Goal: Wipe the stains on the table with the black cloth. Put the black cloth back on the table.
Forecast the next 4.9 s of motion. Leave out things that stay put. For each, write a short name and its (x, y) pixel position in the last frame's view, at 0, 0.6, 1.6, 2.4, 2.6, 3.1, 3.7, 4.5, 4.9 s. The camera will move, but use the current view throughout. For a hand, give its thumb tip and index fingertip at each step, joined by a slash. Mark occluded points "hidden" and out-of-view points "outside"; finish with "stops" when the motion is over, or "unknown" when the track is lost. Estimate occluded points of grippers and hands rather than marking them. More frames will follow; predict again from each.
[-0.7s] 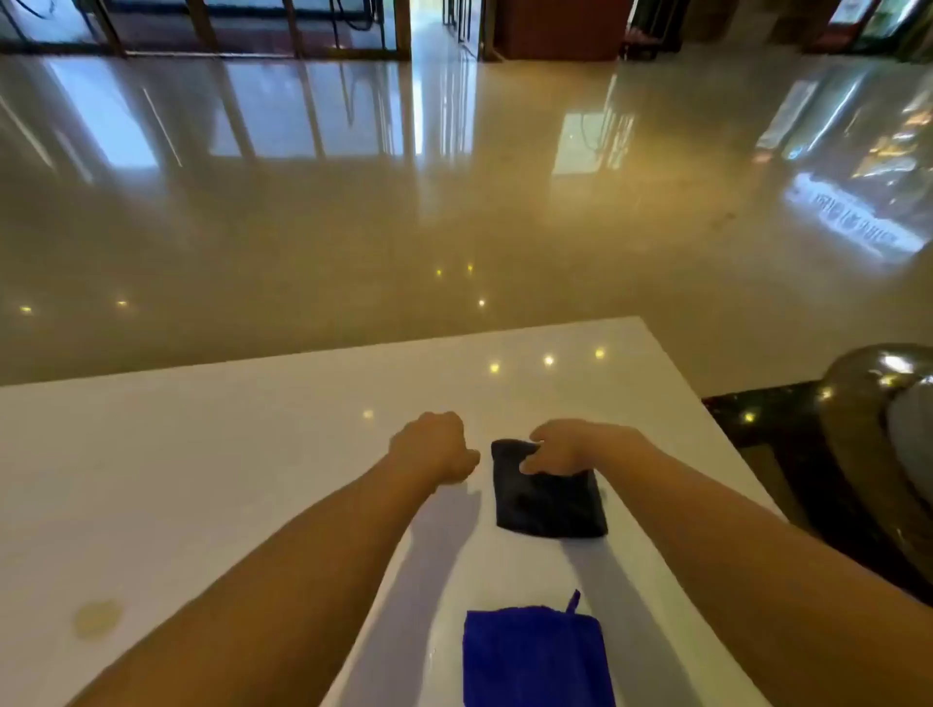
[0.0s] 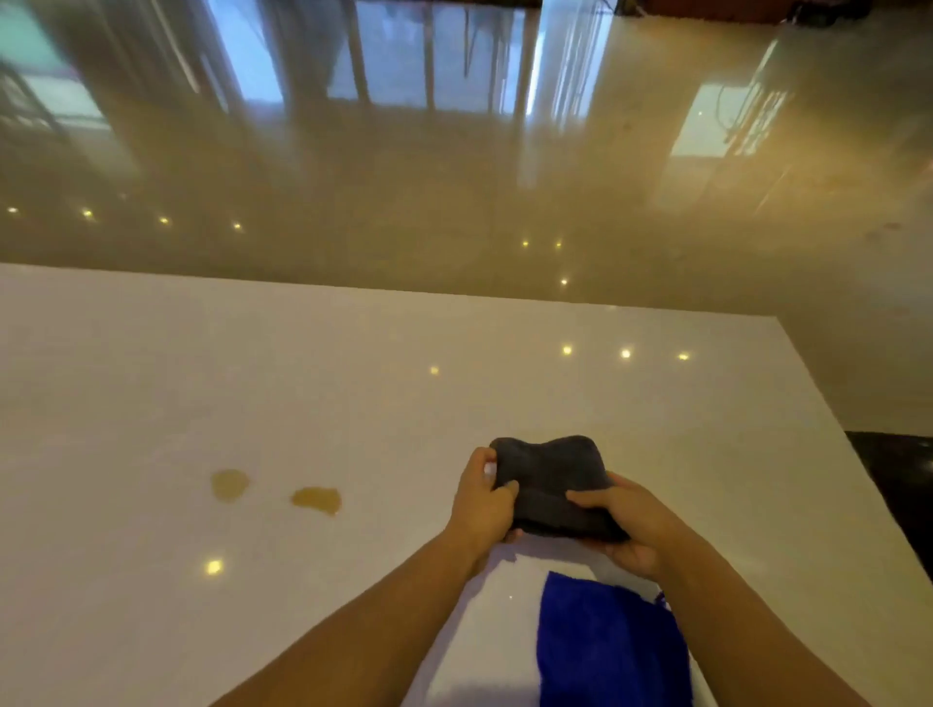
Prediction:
black cloth: (554, 488) (349, 506) (345, 458) (276, 419) (278, 504) (338, 524) (332, 609) (598, 456) (590, 481)
blue cloth: (609, 646) (609, 646) (609, 646) (609, 646) (609, 646) (609, 646) (609, 646) (609, 646) (598, 684)
left hand: (514, 489)/(513, 464) (183, 588)/(124, 565) (185, 600)/(128, 571) (184, 600)/(133, 576) (183, 603)/(130, 576) (180, 604)/(127, 575) (267, 618)/(215, 642) (566, 451)/(544, 428) (559, 655)/(550, 654)
right hand: (562, 503)/(562, 482) (274, 519)/(295, 459) (257, 476)/(284, 412) (208, 455)/(206, 412) (211, 555)/(197, 503) (293, 579)/(255, 538) (367, 586)/(410, 528) (663, 488)/(660, 470) (612, 655)/(633, 653)

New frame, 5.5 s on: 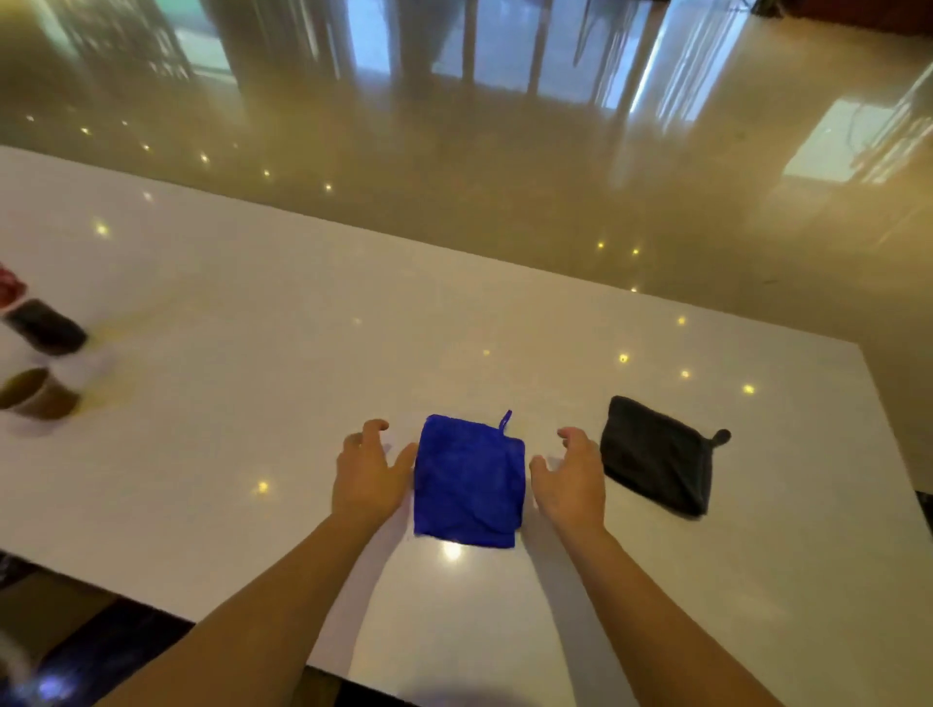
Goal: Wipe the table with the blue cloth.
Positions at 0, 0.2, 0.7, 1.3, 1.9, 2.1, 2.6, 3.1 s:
blue cloth: (469, 481) (465, 474) (441, 360) (371, 337) (415, 573) (371, 469) (327, 370) (305, 445)
left hand: (413, 441)/(389, 424) (341, 468)/(292, 442) (343, 473)/(300, 449) (331, 474)/(288, 447) (320, 467)/(290, 446) (333, 473)/(294, 447) (337, 471)/(292, 444) (229, 499)/(199, 485)
right hand: (532, 452)/(556, 427) (421, 484)/(441, 434) (403, 370)/(420, 337) (338, 340)/(345, 314) (390, 634)/(359, 579) (336, 505)/(321, 465) (294, 385)/(290, 357) (282, 427)/(282, 404)

